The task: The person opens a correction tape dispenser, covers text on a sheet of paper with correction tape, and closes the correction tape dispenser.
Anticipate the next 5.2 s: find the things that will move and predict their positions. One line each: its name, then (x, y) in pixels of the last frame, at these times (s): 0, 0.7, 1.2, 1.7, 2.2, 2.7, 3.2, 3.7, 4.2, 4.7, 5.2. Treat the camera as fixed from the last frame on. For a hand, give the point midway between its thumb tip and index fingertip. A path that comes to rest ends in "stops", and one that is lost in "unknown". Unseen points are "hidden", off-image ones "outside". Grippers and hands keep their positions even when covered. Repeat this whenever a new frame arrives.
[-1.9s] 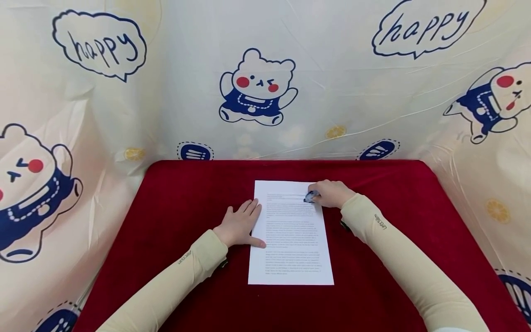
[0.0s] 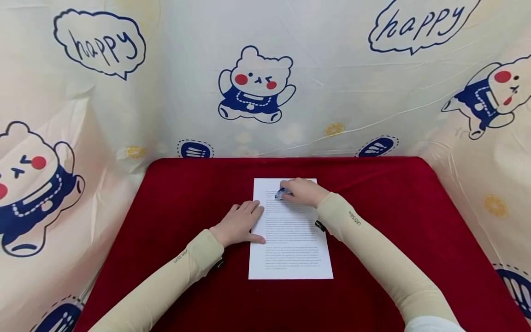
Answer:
blue correction tape dispenser: (282, 194) (272, 196) (272, 197) (273, 196) (278, 196) (283, 196) (289, 197) (294, 197) (297, 196) (301, 196) (305, 196)
right hand: (274, 196) (264, 197) (264, 198) (266, 197) (270, 198) (275, 198) (281, 199) (286, 199) (289, 199) (293, 200) (297, 200)

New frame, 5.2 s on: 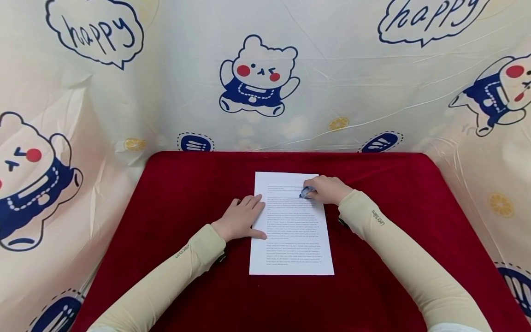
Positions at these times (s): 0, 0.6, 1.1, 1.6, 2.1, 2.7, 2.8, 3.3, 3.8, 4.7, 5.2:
blue correction tape dispenser: (307, 192) (312, 192) (317, 192) (320, 192) (320, 191) (298, 191) (293, 193) (280, 194) (277, 195) (279, 196) (284, 196)
right hand: (299, 195) (305, 196) (309, 196) (313, 195) (311, 194) (290, 194) (284, 196) (271, 197) (269, 198) (271, 198) (276, 199)

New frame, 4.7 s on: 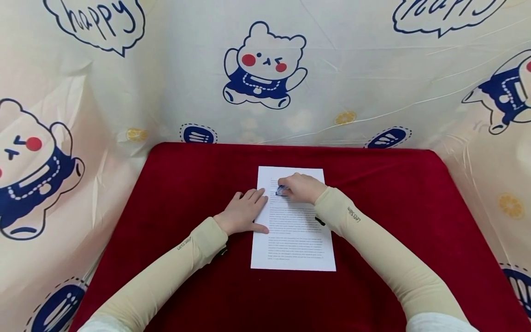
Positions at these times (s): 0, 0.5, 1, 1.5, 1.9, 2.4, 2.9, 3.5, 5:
blue correction tape dispenser: (282, 191) (287, 190) (291, 190) (295, 190) (299, 190) (303, 191) (307, 190) (312, 191) (322, 191)
right hand: (274, 192) (279, 193) (284, 193) (288, 192) (293, 193) (297, 193) (300, 193) (304, 193) (316, 194)

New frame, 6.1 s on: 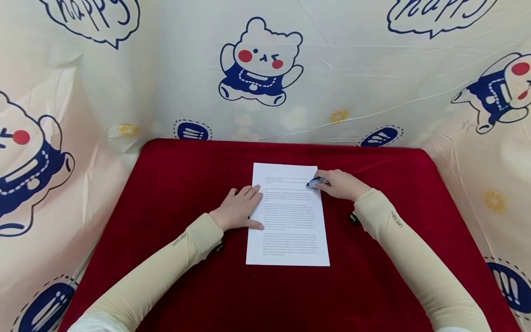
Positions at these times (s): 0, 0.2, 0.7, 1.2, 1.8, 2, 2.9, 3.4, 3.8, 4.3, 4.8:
blue correction tape dispenser: (315, 183) (310, 183) (288, 187) (276, 188) (270, 189) (270, 189) (276, 189) (282, 189) (286, 189) (291, 190) (295, 189)
right hand: (307, 185) (302, 186) (280, 190) (268, 191) (264, 190) (263, 189) (270, 189) (275, 189) (279, 189) (284, 189) (290, 190)

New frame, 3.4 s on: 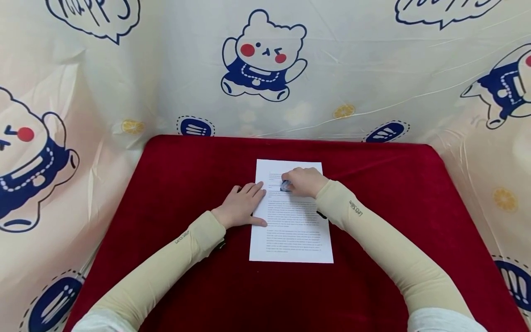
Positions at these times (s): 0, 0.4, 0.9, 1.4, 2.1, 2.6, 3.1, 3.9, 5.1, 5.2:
blue correction tape dispenser: (285, 185) (289, 186) (294, 186) (299, 185) (305, 185) (310, 186) (315, 186) (322, 187) (315, 186) (312, 188)
right hand: (278, 186) (282, 186) (287, 185) (293, 187) (300, 187) (304, 187) (309, 189) (316, 189) (307, 189) (303, 191)

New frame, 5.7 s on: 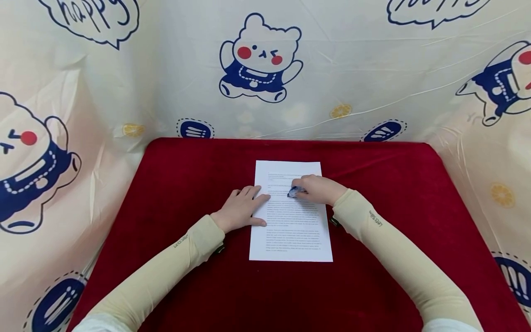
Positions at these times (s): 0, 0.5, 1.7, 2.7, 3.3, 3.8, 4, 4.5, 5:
blue correction tape dispenser: (295, 192) (293, 192) (294, 192) (300, 192) (308, 192) (313, 192) (315, 192) (321, 191) (323, 192)
right hand: (288, 196) (286, 196) (289, 193) (296, 194) (302, 195) (306, 195) (308, 195) (314, 195) (315, 195)

